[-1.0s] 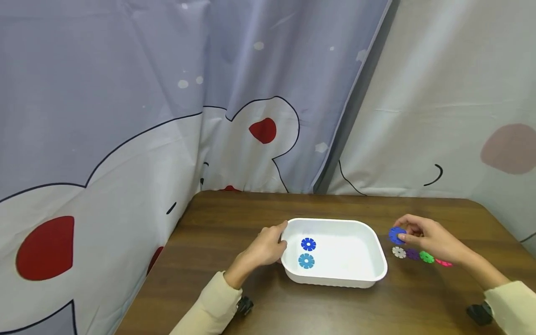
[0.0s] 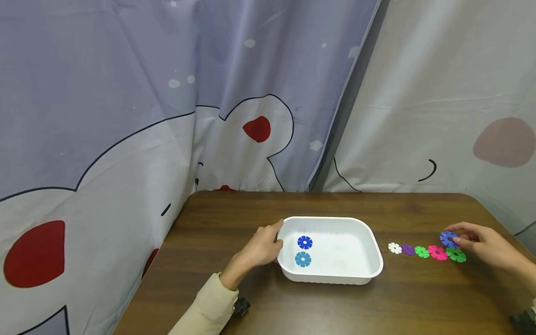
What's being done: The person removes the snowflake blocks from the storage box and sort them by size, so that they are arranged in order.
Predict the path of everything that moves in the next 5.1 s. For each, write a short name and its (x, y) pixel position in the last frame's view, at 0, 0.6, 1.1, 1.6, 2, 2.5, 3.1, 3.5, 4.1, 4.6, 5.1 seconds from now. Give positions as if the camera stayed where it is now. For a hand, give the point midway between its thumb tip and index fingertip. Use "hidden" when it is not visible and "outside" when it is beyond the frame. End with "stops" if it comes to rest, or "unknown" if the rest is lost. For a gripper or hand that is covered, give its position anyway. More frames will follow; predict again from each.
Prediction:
dark blue snowflake block: (450, 239) (467, 247) (471, 252) (476, 256) stops
light blue snowflake block: (302, 259) (302, 259) (302, 259) (302, 259) (302, 259) (302, 259) (302, 259) (302, 259) (302, 259) (306, 258) (322, 244)
right hand: (443, 233) (463, 241) unknown

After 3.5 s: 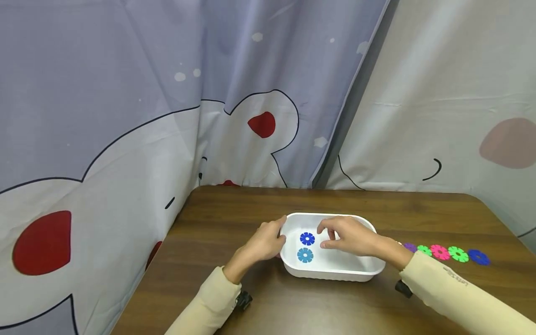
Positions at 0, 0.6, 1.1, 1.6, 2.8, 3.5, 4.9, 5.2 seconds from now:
light blue snowflake block: (305, 255) (305, 255) (309, 254) (325, 240) (380, 230) (419, 235) hidden hidden
right hand: (316, 239) (299, 256) (303, 254) (317, 238) (372, 226) (412, 232) unknown

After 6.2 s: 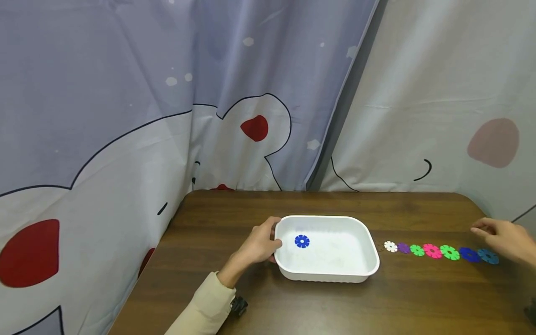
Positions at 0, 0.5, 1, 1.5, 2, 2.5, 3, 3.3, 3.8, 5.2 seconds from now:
dark blue snowflake block: (301, 241) (301, 241) (301, 241) (301, 241) (301, 241) (301, 241) (299, 240) (300, 240) (300, 237) (350, 223)
right hand: (463, 227) (418, 216) (376, 216) (330, 215) (307, 228) (299, 237) (295, 238) (298, 240) (298, 240) (343, 221)

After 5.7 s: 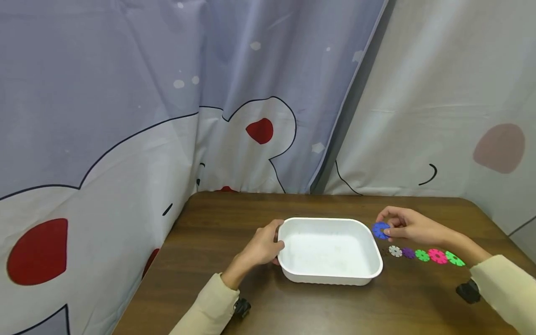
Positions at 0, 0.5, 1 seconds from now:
dark blue snowflake block: (381, 230) (414, 236) hidden
right hand: (375, 228) (407, 231) unknown

